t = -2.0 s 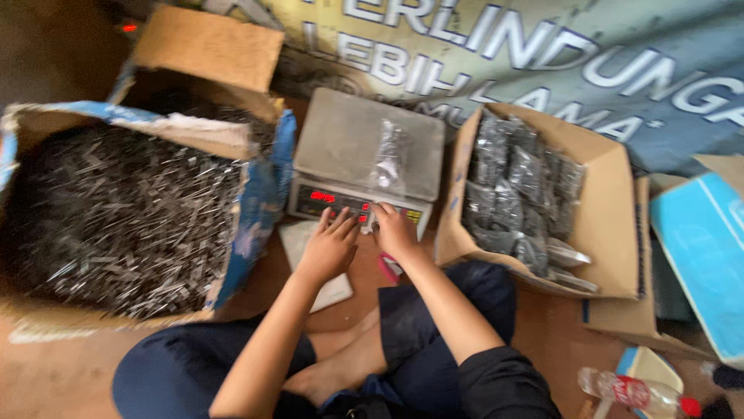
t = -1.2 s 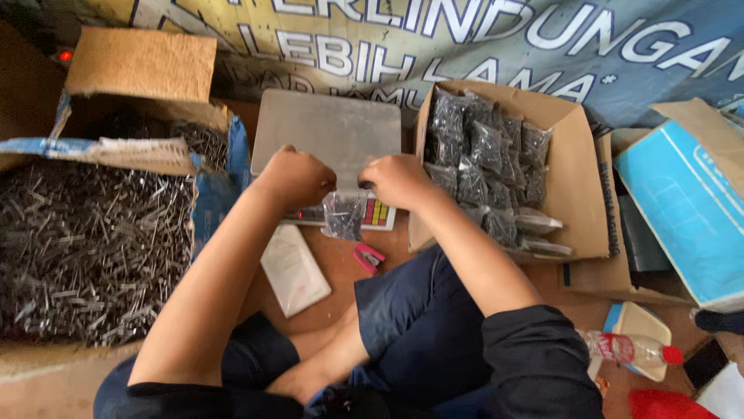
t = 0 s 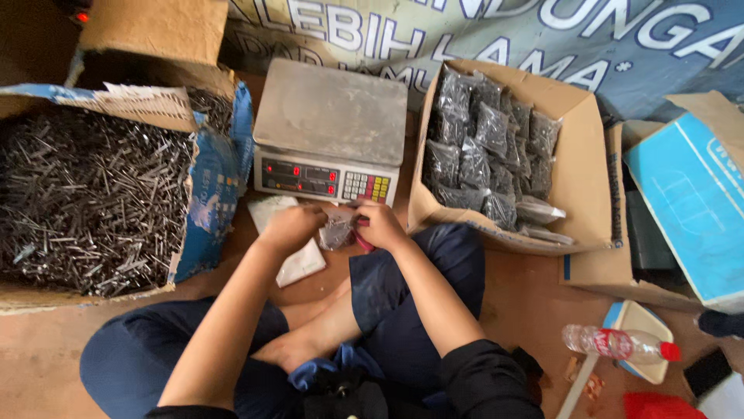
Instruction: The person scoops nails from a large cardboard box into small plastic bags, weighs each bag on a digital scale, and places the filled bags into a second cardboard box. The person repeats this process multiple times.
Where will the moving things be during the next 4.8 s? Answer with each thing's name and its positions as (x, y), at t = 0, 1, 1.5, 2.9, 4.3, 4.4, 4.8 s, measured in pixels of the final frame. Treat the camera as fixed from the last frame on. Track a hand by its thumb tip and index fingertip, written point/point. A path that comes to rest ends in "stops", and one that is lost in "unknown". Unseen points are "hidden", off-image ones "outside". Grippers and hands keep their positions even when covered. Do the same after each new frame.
left hand: (318, 228)/(317, 227) (316, 218)/(318, 220) (321, 224)/(324, 217) (325, 214)/(325, 209) (321, 221)/(323, 217) (318, 221)/(322, 219) (319, 235)/(321, 228)

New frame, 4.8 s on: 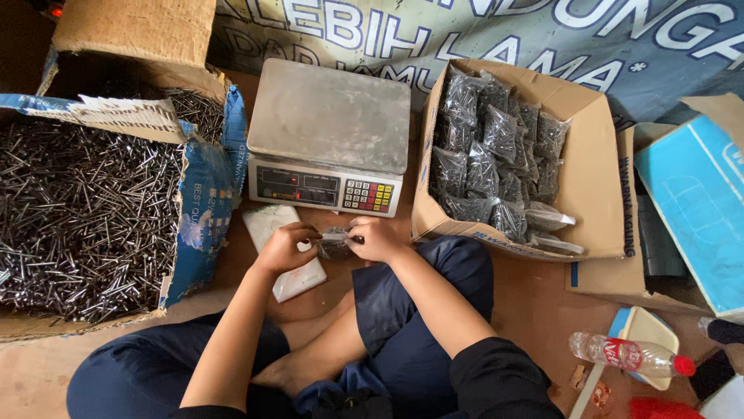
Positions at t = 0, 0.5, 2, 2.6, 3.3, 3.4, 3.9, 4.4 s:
small pink stapler: hidden hidden (368, 204) (348, 214) (346, 216) (346, 215) (336, 218) (333, 222)
left hand: (318, 246)/(320, 239) (317, 236)/(314, 234) (334, 233)/(330, 230) (337, 233)/(332, 230) (339, 237)/(338, 232) (331, 240)/(331, 234) stops
right hand: (347, 241)/(348, 237) (351, 239)/(350, 234) (364, 203)/(367, 189) (343, 218)/(350, 193) (357, 196)/(353, 212) (357, 195)/(355, 210) (340, 214)/(340, 196) (333, 223)/(340, 198)

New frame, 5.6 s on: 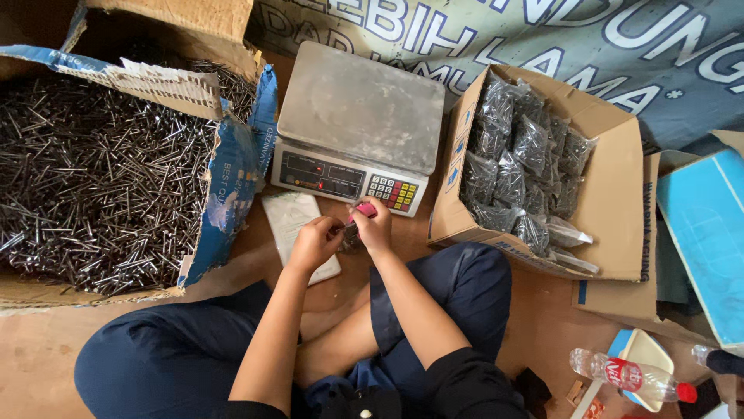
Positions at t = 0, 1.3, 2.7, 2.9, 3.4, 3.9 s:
small pink stapler: (364, 212) (354, 224) (355, 223) (356, 222) hidden hidden
left hand: (344, 234)/(343, 227) (341, 235)/(340, 227) (348, 236)/(344, 229) (356, 251)/(347, 223) (367, 239)/(350, 220) (375, 260)/(362, 233)
right hand: (349, 209)/(352, 204) (351, 212)/(346, 208) (349, 198)/(349, 206) (355, 197)/(355, 211) (391, 192)/(398, 202) (374, 226)/(376, 215)

